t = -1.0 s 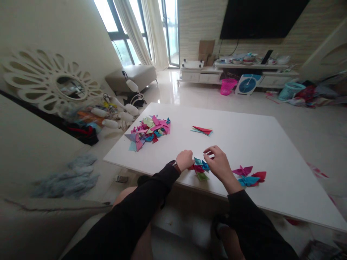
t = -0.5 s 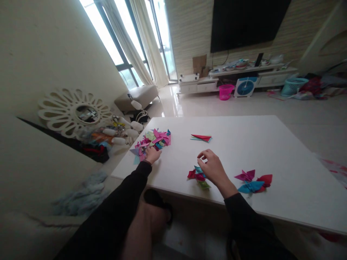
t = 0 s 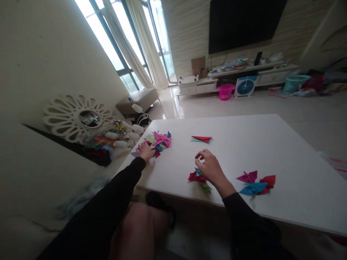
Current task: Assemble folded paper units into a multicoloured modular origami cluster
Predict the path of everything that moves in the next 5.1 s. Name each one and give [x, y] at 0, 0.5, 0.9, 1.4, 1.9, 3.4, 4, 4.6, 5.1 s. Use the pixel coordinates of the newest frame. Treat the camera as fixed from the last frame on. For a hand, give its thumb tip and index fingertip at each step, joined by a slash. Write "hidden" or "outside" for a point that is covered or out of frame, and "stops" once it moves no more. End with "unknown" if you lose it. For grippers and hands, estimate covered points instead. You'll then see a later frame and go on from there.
pink paper airplane: hidden [195, 154] [200, 153] [199, 147] [198, 148] [196, 146] [205, 145] [205, 149] [209, 135]
left hand: [154, 151]/[148, 142] [186, 151]/[190, 148] [192, 153]/[186, 146] [196, 157]/[192, 154] [195, 155]/[192, 154] [194, 154]/[191, 154] [196, 159]/[194, 155] [186, 156]/[184, 151] [179, 154]/[180, 150]
right hand: [197, 160]/[195, 161] [201, 154]/[199, 153] [199, 153]/[199, 157] [197, 149]/[200, 148] [197, 150]/[199, 150] [196, 150]/[197, 151] [201, 148]/[210, 144] [206, 149]/[212, 150] [208, 137]/[214, 136]

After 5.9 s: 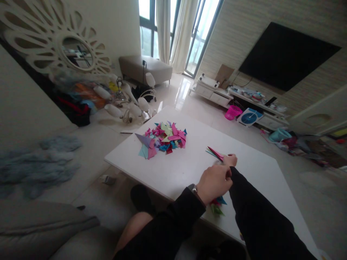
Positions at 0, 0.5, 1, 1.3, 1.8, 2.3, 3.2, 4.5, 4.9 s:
magenta paper pinwheel: [177, 134] [177, 134] [192, 137] [230, 167] [228, 173] [230, 179] [229, 180] [230, 186] [240, 181]
left hand: [229, 179]/[232, 179] [225, 169]/[228, 166] [214, 157]/[216, 154] [214, 158]/[215, 168] [243, 180]/[237, 175] [249, 185]/[239, 177] [249, 188]/[238, 179] [243, 197]/[238, 186] [235, 186]/[227, 173]
right hand: [222, 152]/[223, 150] [178, 147]/[174, 144] [197, 144]/[198, 140] [239, 177]/[249, 172] [240, 192]/[236, 192] [247, 191]/[248, 188] [242, 193]/[241, 194] [246, 195]/[244, 193] [249, 186]/[252, 187]

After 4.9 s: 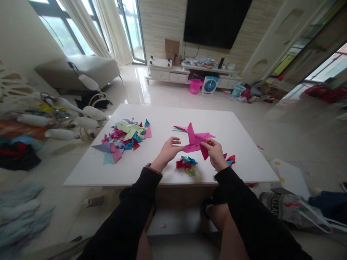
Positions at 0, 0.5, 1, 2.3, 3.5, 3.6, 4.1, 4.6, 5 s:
magenta paper pinwheel: [197, 142] [210, 136] [218, 132] stops
light green paper pinwheel: [130, 130] [130, 130] [130, 130] [155, 127] [191, 148] [191, 148] [189, 152] stops
left hand: [186, 147]/[180, 141] [183, 146]/[184, 143] [183, 143]/[183, 140] [156, 134]/[157, 132] [191, 148]/[191, 148] stops

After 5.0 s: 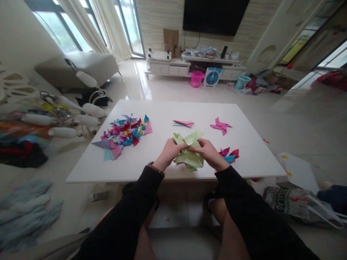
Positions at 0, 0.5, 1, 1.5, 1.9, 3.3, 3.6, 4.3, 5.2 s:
left hand: [190, 145]/[190, 142] [190, 145]/[189, 142] [191, 145]/[189, 142] [191, 146]/[189, 143] [193, 150]/[192, 142] [190, 144]/[186, 141] [189, 144]/[186, 139] [184, 138]/[180, 134] [178, 135]/[176, 137]

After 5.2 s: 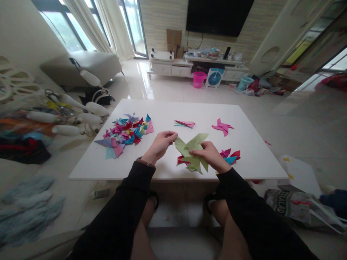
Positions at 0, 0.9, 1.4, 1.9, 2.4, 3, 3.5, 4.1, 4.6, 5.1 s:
light green paper pinwheel: [192, 151] [190, 153] [191, 152] [190, 153] [190, 150] [198, 142] [198, 141] [205, 137] stops
left hand: [180, 134]/[177, 137] [179, 134]/[175, 138] [171, 130]/[172, 135] [181, 137]/[177, 144] [174, 135]/[177, 138] [183, 145]/[182, 146] [179, 144]/[182, 140] [199, 149]/[190, 145] [200, 156]/[197, 149] [196, 153]/[189, 145]
right hand: [190, 153]/[189, 149] [190, 155]/[187, 151] [189, 154]/[188, 150] [189, 154]/[188, 150] [189, 151]/[189, 147] [196, 142]/[198, 139] [197, 141]/[199, 138] [203, 136]/[206, 134] stops

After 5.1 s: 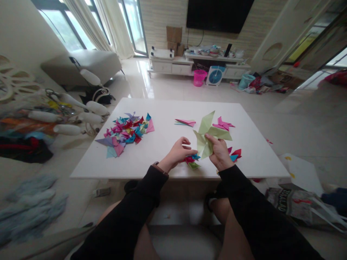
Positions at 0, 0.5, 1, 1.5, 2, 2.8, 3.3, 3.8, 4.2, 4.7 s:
light green paper pinwheel: [208, 135] [194, 144] [195, 143] [227, 126] [223, 125] stops
small pale green origami piece: hidden hidden hidden hidden hidden hidden [143, 132] [160, 136] [182, 142] [184, 139]
left hand: [197, 151]/[189, 144] [195, 144]/[194, 143] [192, 142]/[191, 142] [183, 135]/[184, 135] [184, 134]/[185, 134] [179, 131]/[182, 130] [169, 126]/[172, 125] [163, 128]/[167, 126] [183, 148]/[185, 133] [187, 142]/[190, 135]
right hand: [204, 135]/[208, 132] [192, 143]/[192, 139] [194, 143]/[194, 138] [224, 122]/[228, 121] [222, 124]/[230, 122] [168, 128]/[166, 125] [143, 137]/[140, 136] [160, 136]/[159, 135] [185, 145]/[183, 144] [187, 143]/[186, 138]

